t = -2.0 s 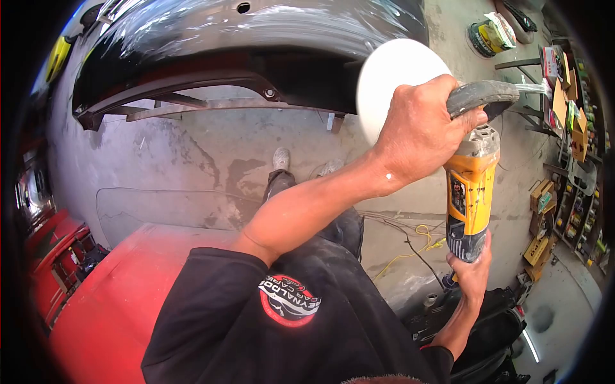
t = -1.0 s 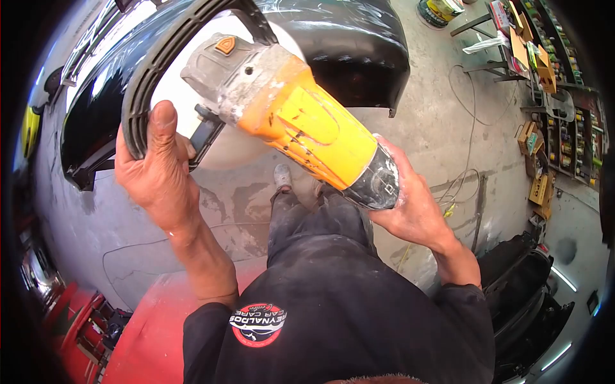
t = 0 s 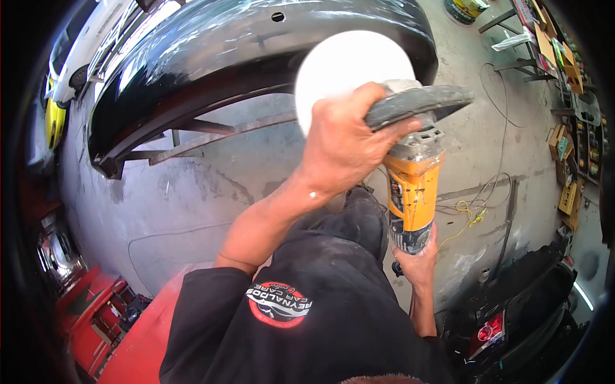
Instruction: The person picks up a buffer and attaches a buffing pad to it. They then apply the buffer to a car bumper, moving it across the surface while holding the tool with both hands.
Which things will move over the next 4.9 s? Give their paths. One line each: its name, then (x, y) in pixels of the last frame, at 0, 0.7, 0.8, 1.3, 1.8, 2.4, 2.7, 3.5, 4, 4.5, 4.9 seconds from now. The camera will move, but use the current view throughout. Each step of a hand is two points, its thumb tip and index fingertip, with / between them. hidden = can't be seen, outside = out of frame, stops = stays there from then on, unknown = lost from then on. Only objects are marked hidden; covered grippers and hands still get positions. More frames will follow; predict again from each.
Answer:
yellow rotary buffer with white pad: (413, 154) (383, 170) (400, 171) (444, 171) (441, 171) (374, 177) (335, 170) (317, 131) (355, 134) (426, 149) (393, 145)
left hand: (415, 124)/(393, 112) (385, 155)/(364, 145) (408, 157)/(392, 146) (462, 149)/(450, 141) (461, 147)/(448, 137) (370, 173)/(350, 163) (334, 182)/(309, 173) (314, 176)/(324, 171) (376, 177)/(393, 171) (468, 158)/(474, 145) (429, 159)/(435, 148)
right hand: (396, 245)/(420, 215) (365, 247)/(390, 215) (374, 249)/(398, 220) (409, 243)/(425, 223) (411, 241)/(428, 220) (348, 249)/(376, 218) (317, 236)/(346, 204) (266, 202)/(300, 177) (278, 200)/(308, 176) (336, 189)/(360, 171) (301, 189)/(334, 170)

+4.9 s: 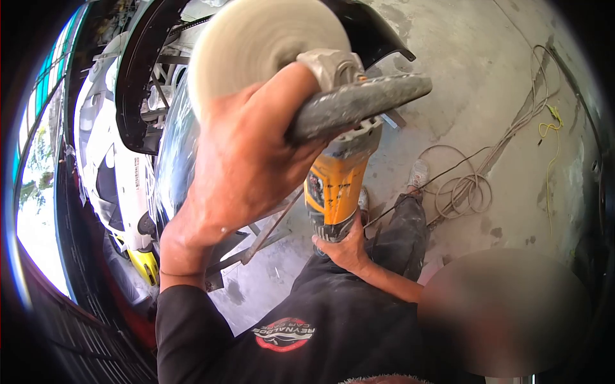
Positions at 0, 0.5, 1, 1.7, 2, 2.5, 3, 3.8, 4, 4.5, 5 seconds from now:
yellow rotary buffer with white pad: (341, 134) (265, 192) (288, 179) (308, 155) (298, 161) (395, 88) (296, 152) (269, 213) (284, 200) (256, 225) (299, 178)
left hand: (340, 125)/(312, 108) (245, 257)/(236, 249) (275, 239)/(263, 229) (310, 211)/(289, 194) (292, 216)/(281, 203) (411, 34)/(381, 20) (266, 207)/(238, 199) (243, 274)/(228, 269) (253, 260)/(239, 258) (233, 279)/(219, 281) (264, 224)/(236, 225)
right hand: (314, 239)/(337, 198) (290, 269)/(302, 229) (295, 268)/(309, 231) (303, 264)/(320, 224) (304, 266)/(319, 225) (368, 223)/(380, 188) (329, 266)/(345, 227) (312, 280)/(324, 239) (314, 276)/(330, 235) (315, 284)/(321, 246) (341, 275)/(356, 236)

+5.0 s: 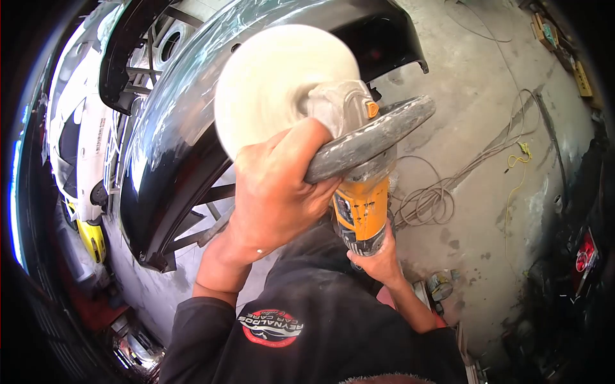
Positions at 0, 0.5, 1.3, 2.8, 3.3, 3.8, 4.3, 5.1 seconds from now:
yellow rotary buffer with white pad: (348, 139) (391, 146) (448, 130) (419, 112) (301, 183) (432, 105) (256, 199) (466, 48)
left hand: (346, 165)/(320, 158) (399, 157)/(386, 144) (451, 110)/(431, 100) (409, 118)/(398, 98) (286, 239)/(252, 237) (425, 99)/(401, 88) (219, 240)/(190, 248) (460, 10)/(434, 3)
right hand: (348, 254)/(367, 215) (398, 261)/(414, 221) (463, 243)/(472, 210) (451, 241)/(463, 193) (386, 264)/(393, 211) (443, 219)/(457, 181) (369, 261)/(367, 199) (494, 181)/(497, 139)

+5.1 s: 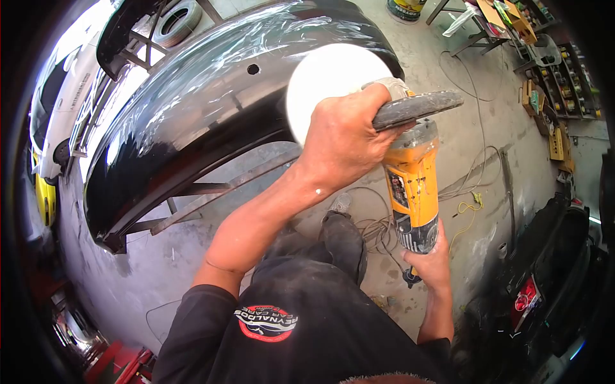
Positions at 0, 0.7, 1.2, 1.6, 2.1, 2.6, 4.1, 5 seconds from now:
yellow rotary buffer with white pad: (408, 144) (455, 78) (444, 42) (417, 13) (431, 12) outside (429, 4) outside
left hand: (407, 122)/(383, 114) (456, 51)/(439, 49) (435, 15)/(421, 15) outside outside outside outside outside
right hand: (404, 250)/(419, 216) (498, 178)/(493, 149) (504, 137)/(495, 109) (499, 103)/(485, 74) (512, 78)/(493, 55) (509, 55)/(482, 26) (512, 61)/(490, 38) (513, 55)/(488, 30)

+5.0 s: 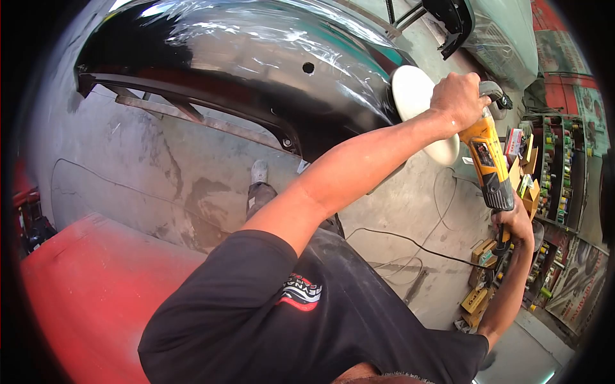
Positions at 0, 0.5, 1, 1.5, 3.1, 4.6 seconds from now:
yellow rotary buffer with white pad: (477, 125) (478, 118) (481, 113) (480, 96) (424, 41) hidden
left hand: (488, 103)/(474, 93) (493, 95)/(476, 84) (491, 90)/(478, 79) (489, 72)/(475, 64) outside unknown
right hand: (497, 219)/(496, 188) (500, 208)/(499, 180) (506, 193)/(503, 169) (514, 175)/(508, 152) (507, 161)/(496, 113) unknown

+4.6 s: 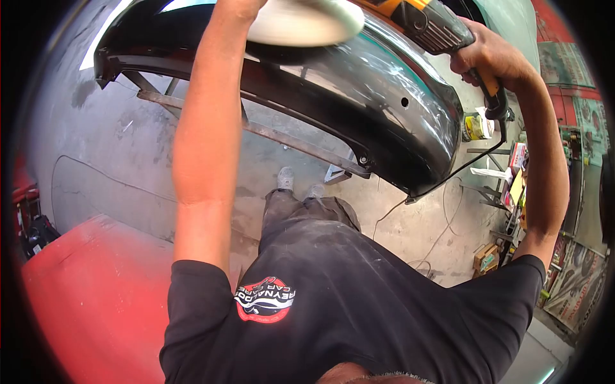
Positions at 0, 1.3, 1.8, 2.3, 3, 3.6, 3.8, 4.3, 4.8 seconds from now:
yellow rotary buffer with white pad: hidden (474, 101) outside (347, 46) (497, 197) (492, 175) (437, 104) (126, 11) (283, 48)

